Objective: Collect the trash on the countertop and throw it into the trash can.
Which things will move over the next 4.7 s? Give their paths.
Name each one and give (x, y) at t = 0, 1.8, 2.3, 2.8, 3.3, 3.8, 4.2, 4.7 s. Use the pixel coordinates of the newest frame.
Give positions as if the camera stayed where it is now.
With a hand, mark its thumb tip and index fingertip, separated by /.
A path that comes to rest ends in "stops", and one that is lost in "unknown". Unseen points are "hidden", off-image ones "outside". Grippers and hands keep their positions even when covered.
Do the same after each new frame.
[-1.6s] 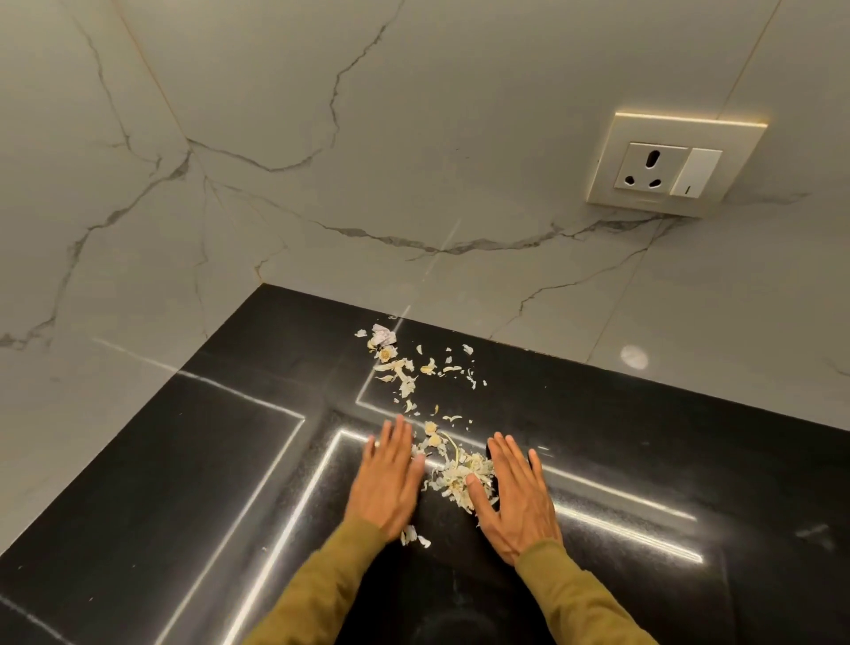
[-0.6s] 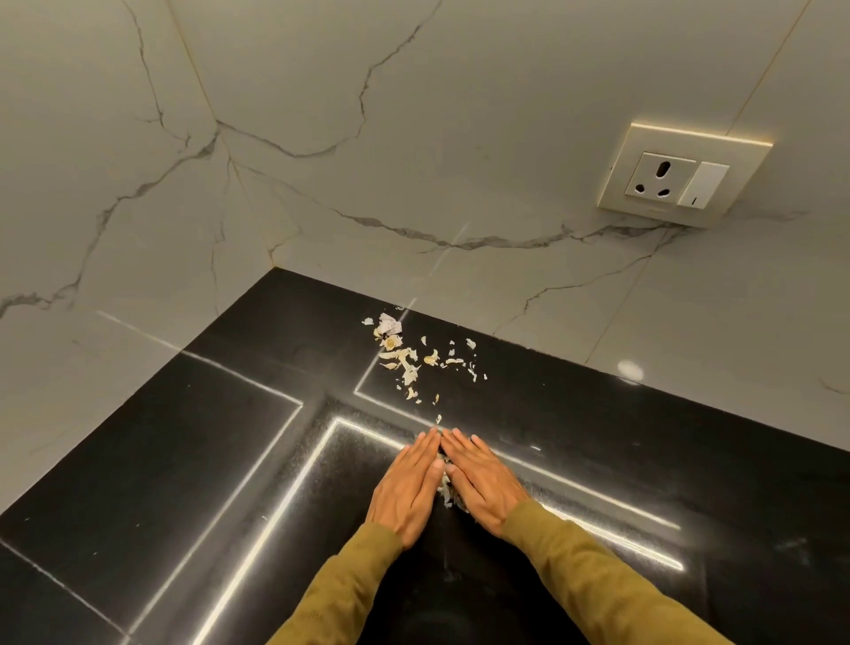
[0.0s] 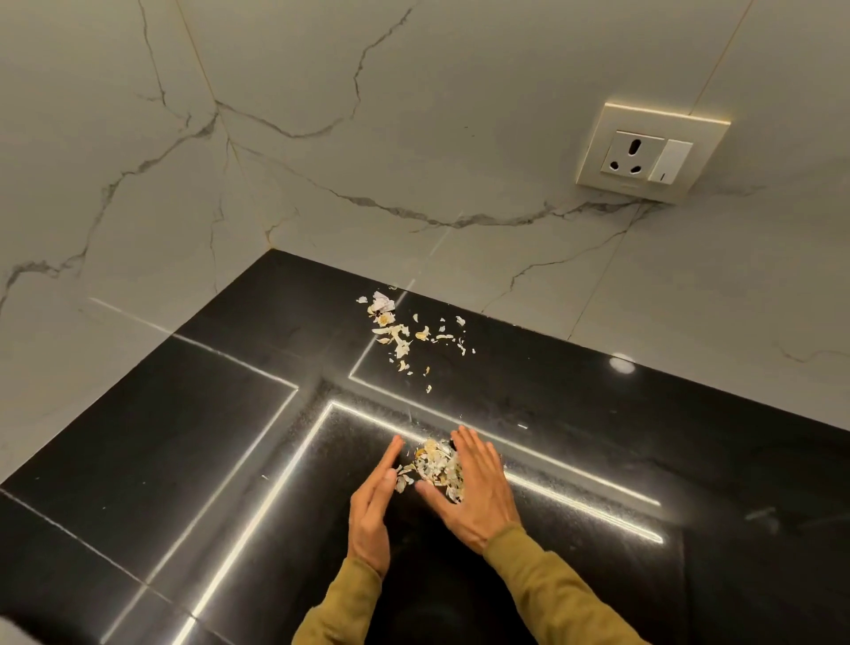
garlic peels: (436, 467) (410, 493) (368, 537) (365, 543) (372, 539) (386, 543) (390, 556) (354, 564)
right hand: (419, 482)/(455, 427) (390, 481)/(381, 485) (423, 463)/(420, 449) (424, 468)/(421, 460) (471, 507)/(453, 480) (465, 492)/(460, 489) (392, 541)/(376, 519) (460, 521)/(475, 494)

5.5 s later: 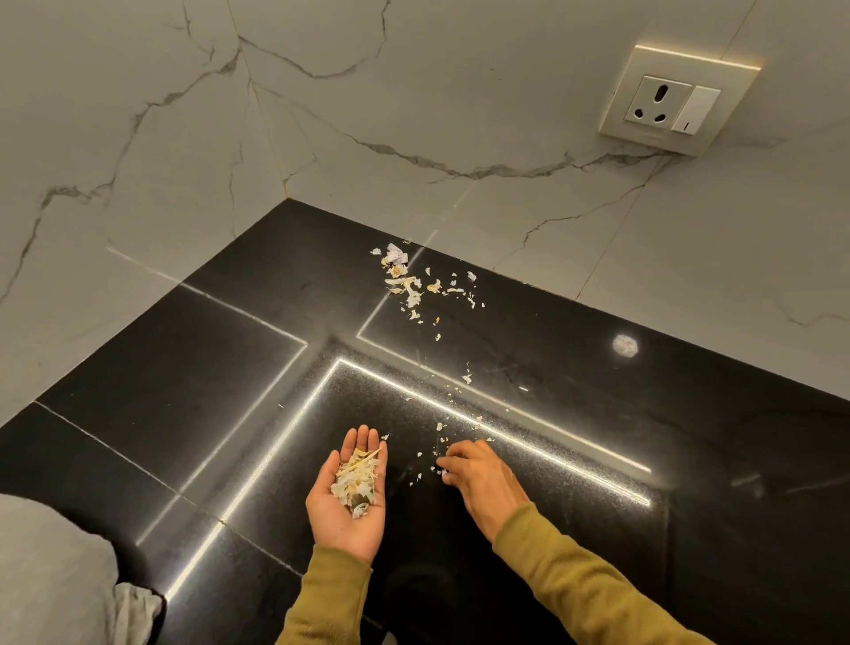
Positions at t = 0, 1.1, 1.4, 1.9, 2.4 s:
garlic peels: (356, 481) (368, 480) (356, 482) (369, 472) (366, 452)
left hand: (352, 459)/(363, 427) (367, 444)/(378, 427) (350, 457)/(363, 429) (360, 440)/(379, 423) (336, 401)/(372, 413)
right hand: (446, 481)/(439, 467) (418, 431)/(407, 424) (450, 421)/(442, 414) (410, 301)/(415, 275) (400, 298)/(390, 276)

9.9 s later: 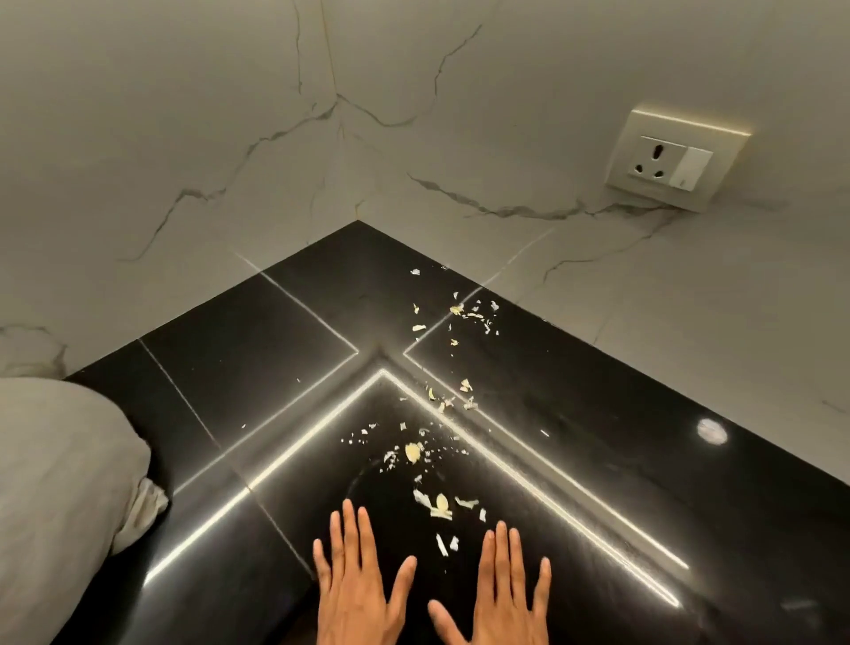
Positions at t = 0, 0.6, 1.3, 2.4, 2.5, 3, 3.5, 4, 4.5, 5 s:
small garlic peel scraps: (432, 446) (430, 401) (443, 413) (442, 414) (442, 414) (442, 414) (454, 406) (460, 396) stops
left hand: (407, 550)/(362, 517) (411, 415)/(386, 375) (424, 385)/(389, 357) (351, 445)/(327, 419) (347, 457)/(319, 443) (464, 411)/(415, 361) (463, 408)/(420, 370) (462, 402)/(420, 370) (429, 381)/(420, 374) (432, 388)/(416, 381)
right hand: (428, 593)/(486, 527) (435, 421)/(476, 390) (463, 508)/(507, 467) (433, 505)/(495, 490) (411, 476)/(479, 457) (488, 357)/(515, 344) (461, 308)/(468, 292) (437, 294)/(446, 278) (424, 274)/(433, 261) (405, 262)/(400, 264)

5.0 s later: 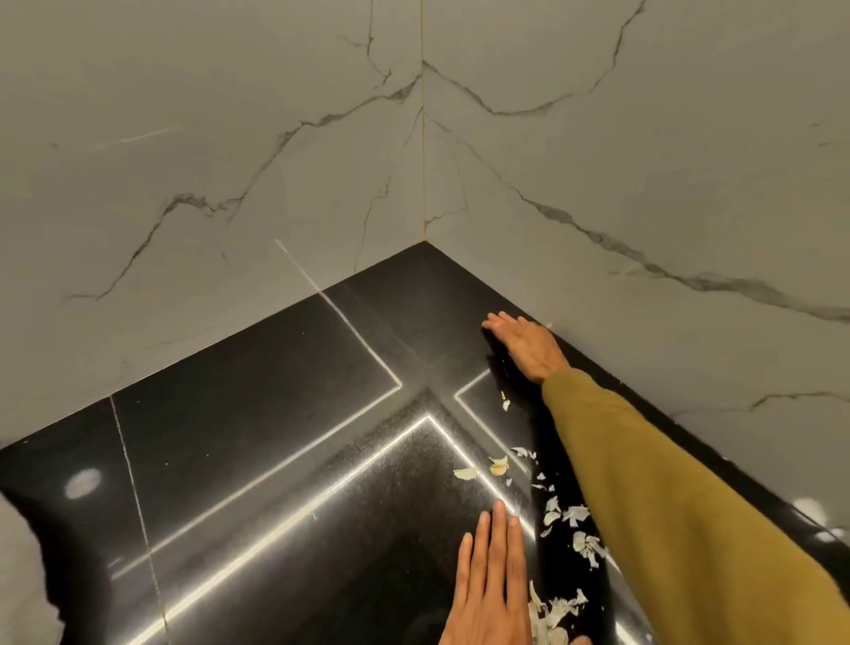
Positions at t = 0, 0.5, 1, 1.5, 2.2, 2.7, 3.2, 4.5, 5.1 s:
small garlic peel scraps: (558, 545) (561, 566) (530, 616) (529, 602) outside outside outside outside outside
left hand: (530, 572)/(497, 532) (585, 644)/(507, 519) (502, 518)/(445, 441) (535, 536)/(530, 472) (534, 579)/(522, 503) outside outside outside outside
right hand: (493, 322)/(482, 319) (537, 441)/(508, 420) (563, 598)/(526, 553) (560, 540)/(553, 486) (606, 587)/(609, 531) outside outside outside outside

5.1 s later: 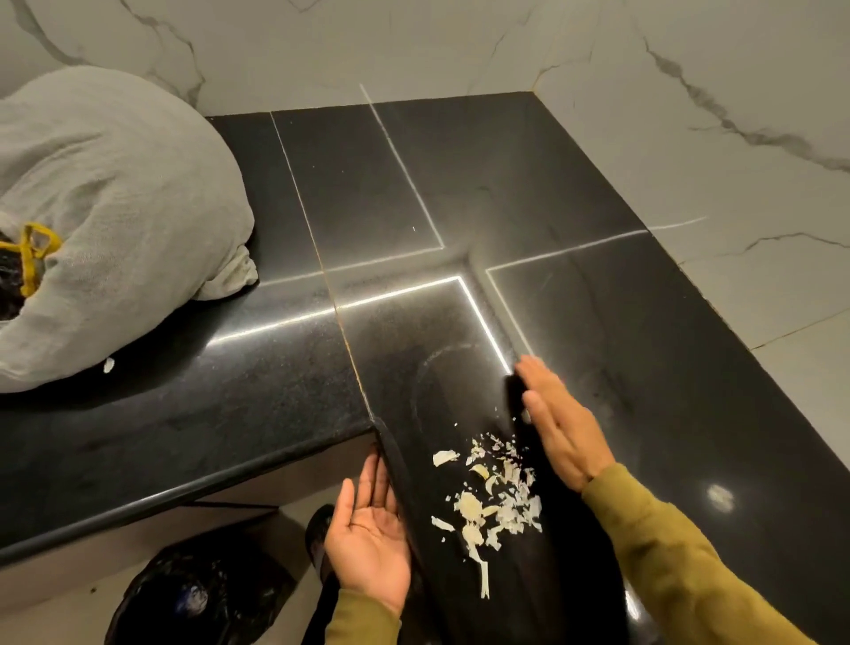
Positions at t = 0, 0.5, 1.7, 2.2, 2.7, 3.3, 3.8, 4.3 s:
small garlic peel scraps: (491, 499) (483, 507) (456, 485) (391, 499) (395, 531) (393, 529) (386, 533) (394, 527)
left hand: (353, 479)/(380, 455) (359, 490)/(385, 460) (359, 501)/(383, 465) (359, 496)/(379, 459) (370, 498)/(390, 462) (365, 501)/(386, 465) stops
right hand: (526, 397)/(517, 362) (481, 422)/(458, 395) (462, 480)/(484, 424) (397, 521)/(407, 460) (497, 535)/(511, 471) (427, 557)/(464, 469) (366, 591)/(397, 497) (452, 579)/(471, 510)

